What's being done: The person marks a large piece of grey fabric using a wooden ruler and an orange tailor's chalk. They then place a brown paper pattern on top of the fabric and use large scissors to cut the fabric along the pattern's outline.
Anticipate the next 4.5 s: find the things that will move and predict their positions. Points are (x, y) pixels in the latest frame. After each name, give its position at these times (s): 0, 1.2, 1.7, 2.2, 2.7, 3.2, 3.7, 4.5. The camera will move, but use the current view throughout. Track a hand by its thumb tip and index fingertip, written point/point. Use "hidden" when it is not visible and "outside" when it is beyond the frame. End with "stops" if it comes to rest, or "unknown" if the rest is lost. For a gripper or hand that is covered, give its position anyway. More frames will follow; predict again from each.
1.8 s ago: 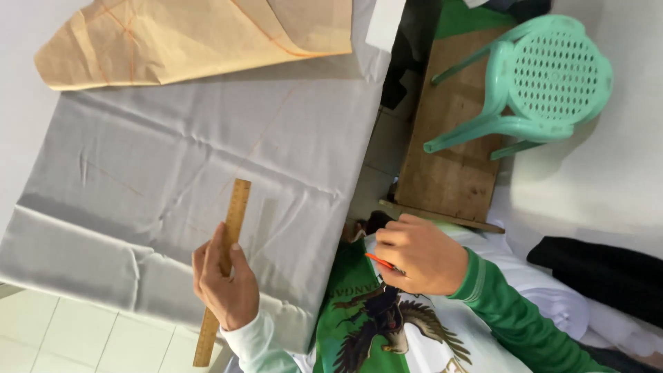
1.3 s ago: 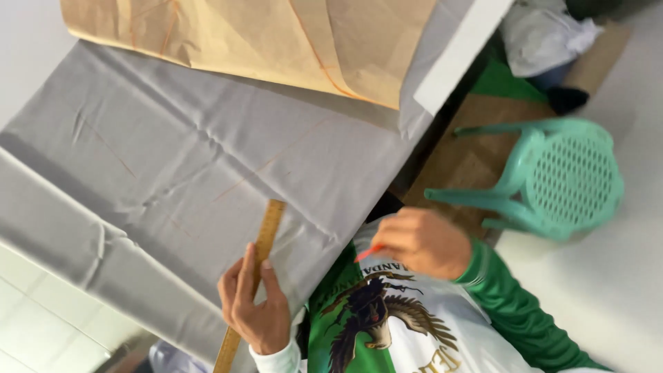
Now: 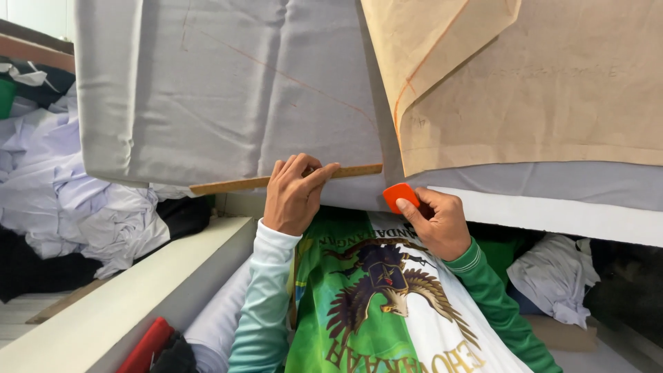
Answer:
wooden ruler: (287, 179) (288, 178) (286, 178) (284, 178) (280, 177) (288, 174) (286, 163) (287, 160)
orange tailor's chalk: (401, 198) (397, 190) (386, 183) (384, 183) (400, 181) (395, 179) (405, 164) (385, 159)
left hand: (323, 172)/(337, 168) (342, 173)/(345, 164) (338, 171)/(343, 163) (338, 171)/(344, 162) (324, 155)/(326, 144) (335, 155)/(336, 145) (334, 148)/(340, 140) (336, 148)/(343, 139)
right hand: (400, 200)/(412, 216) (394, 190)/(408, 207) (385, 185)/(397, 201) (381, 183)/(395, 200) (401, 181)/(395, 174) (391, 182)/(389, 177) (407, 165)/(412, 175) (385, 156)/(399, 176)

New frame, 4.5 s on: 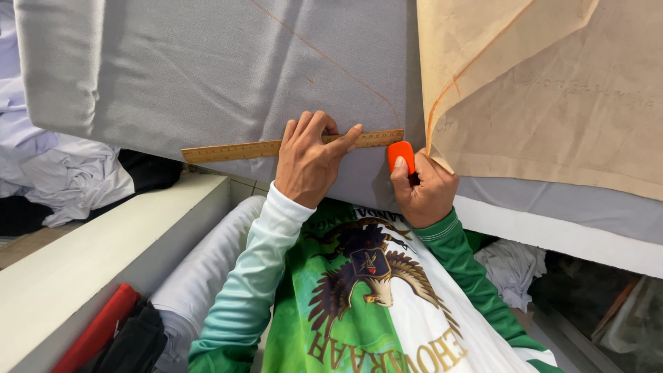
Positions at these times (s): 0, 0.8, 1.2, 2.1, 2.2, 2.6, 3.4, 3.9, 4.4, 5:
wooden ruler: (293, 146) (291, 143) (289, 146) (305, 170) (305, 169) (300, 168) (296, 169) (306, 183) (307, 177) (307, 175)
orange tailor's chalk: (401, 159) (400, 157) (396, 154) (429, 134) (424, 131) (398, 127) (405, 123) (434, 98) (452, 90) (380, 98)
left hand: (353, 140)/(361, 131) (352, 138)/(362, 131) (350, 139)/(362, 132) (348, 139)/(351, 123) (349, 138)/(350, 124) (347, 136)/(349, 123) (345, 135)/(347, 124) (333, 133)/(326, 118) (336, 129)/(329, 118) (336, 129)/(333, 115)
right hand: (403, 156)/(413, 178) (401, 155)/(411, 178) (394, 153)/(409, 175) (432, 135)/(439, 158) (427, 131)/(436, 152) (398, 126)/(416, 142) (405, 123)/(423, 139) (432, 104)/(452, 120) (449, 97)/(455, 89) (379, 101)/(399, 98)

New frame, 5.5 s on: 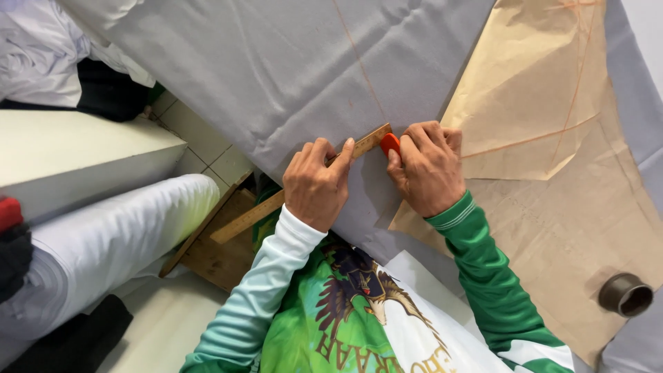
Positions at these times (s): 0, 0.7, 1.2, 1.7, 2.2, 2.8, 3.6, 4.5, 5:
wooden ruler: (302, 183) (222, 169) (325, 67) outside (326, 8) (336, 39) (323, 24) (332, 26) (327, 26)
orange tailor's chalk: (391, 145) (338, 274) (290, 223) (230, 162) (430, 151) (277, 119) (279, 118) stops
left hand: (347, 157)/(354, 144) (153, 123)/(134, 114) outside outside (226, 5)/(219, 8) (305, 103)/(289, 105) (304, 96)/(288, 102) stops
right hand: (391, 146)/(407, 157) (306, 274)/(313, 229) (347, 194)/(379, 158) (182, 152)/(219, 164) (395, 143)/(413, 120) (345, 106)/(369, 99) (357, 90)/(332, 13) (345, 89)/outside (340, 92)/(318, 2)

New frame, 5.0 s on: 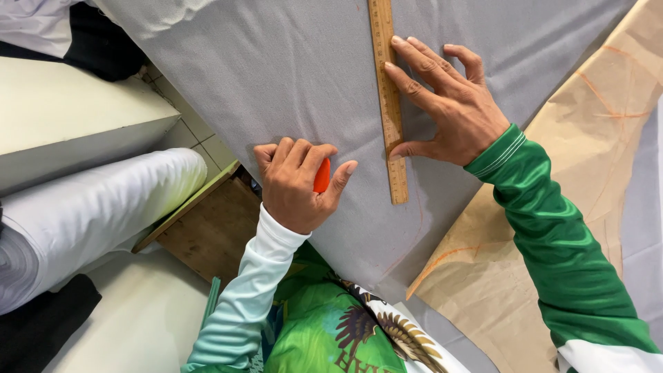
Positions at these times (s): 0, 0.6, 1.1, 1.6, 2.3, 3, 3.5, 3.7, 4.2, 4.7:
wooden ruler: (388, 95) (386, 96) (384, 95) (382, 92) (385, 85) (386, 90) (387, 90) (390, 96) (382, 68) outside
orange tailor's chalk: (322, 175) (322, 175) (321, 176) (321, 175) outside (346, 45) (369, 216) (341, 181) (340, 169) (288, 85)
left hand: (356, 163)/(333, 156) (356, 163)/(332, 157) (355, 163)/(331, 158) (355, 163)/(330, 157) outside/(316, 8) (358, 39)/(352, 13) (379, 210)/(374, 192) (344, 174)/(341, 153) (334, 170)/(324, 130) (279, 69)/(291, 74)
right hand: (385, 159)/(385, 68) (384, 159)/(382, 66) (384, 158)/(379, 69) (385, 145)/(380, 69) (393, 144)/(381, 70) (393, 144)/(381, 67) (395, 142)/(382, 69) (405, 141)/(386, 69) (385, 163)/(406, 166) (366, 144)/(362, 151)

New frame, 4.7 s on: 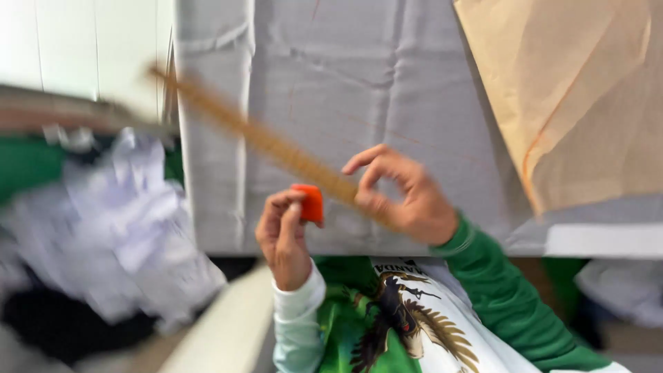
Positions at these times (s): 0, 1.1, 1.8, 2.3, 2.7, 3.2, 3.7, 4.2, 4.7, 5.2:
wooden ruler: (278, 150) (405, 130) (435, 152) (440, 145) (442, 141) (440, 142) (436, 144) (427, 134) (448, 63) (449, 61)
orange tailor's chalk: (307, 204) (334, 229) (295, 222) (281, 170) (288, 177) (286, 176) (286, 179) (283, 177) (282, 181) (283, 184)
left hand: (295, 203)/(302, 197) (360, 116)/(341, 103) (396, 149)/(451, 158) (409, 141)/(460, 153) (402, 138)/(466, 145) (407, 139)/(467, 148) (408, 140)/(467, 150) (427, 135)/(435, 119) (445, 68)/(449, 80) (438, 74)/(450, 87)
right hand: (360, 197)/(366, 199) (338, 199)/(323, 210) (311, 230)/(305, 211) (282, 161)/(289, 168) (291, 168)/(299, 175) (291, 167)/(295, 172) (292, 170)/(294, 175) (290, 168)/(291, 173) (288, 173)/(293, 176) (288, 175)/(294, 180)

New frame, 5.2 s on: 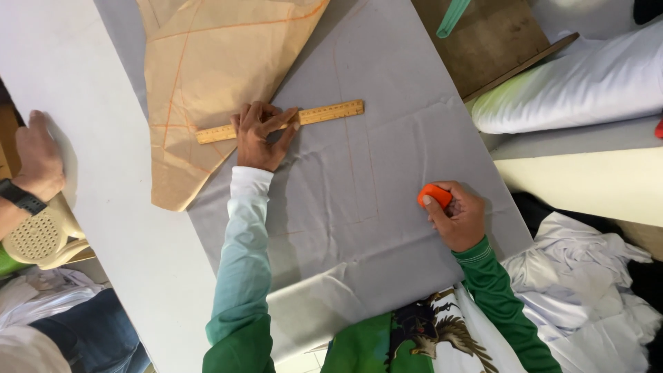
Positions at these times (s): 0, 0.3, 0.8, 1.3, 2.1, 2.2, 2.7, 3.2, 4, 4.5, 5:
wooden ruler: (281, 121) (275, 122) (276, 123) (275, 125) (274, 126) (275, 126) (272, 126) (259, 121) (346, 98) (357, 98) (358, 96)
orange tailor's chalk: (435, 197) (432, 197) (431, 200) (428, 165) (376, 117) (375, 116) (367, 114) (439, 134) (383, 181) (416, 158) (414, 143)
left hand: (292, 123)/(297, 109) (292, 123)/(292, 111) (293, 123)/(293, 111) (293, 125)/(294, 112) (293, 123)/(296, 112) (293, 124)/(296, 112) (293, 123)/(294, 113) (277, 112)/(278, 103) (346, 92)/(337, 92) (364, 117)/(352, 77) (364, 115)/(353, 76)
right hand: (425, 196)/(426, 190) (424, 197)/(425, 191) (422, 197)/(424, 190) (427, 169)/(433, 161) (378, 118)/(389, 129) (378, 116)/(388, 128) (367, 114)/(375, 122) (446, 132)/(449, 148) (356, 180)/(381, 174) (413, 159)/(418, 123) (412, 145)/(414, 155)

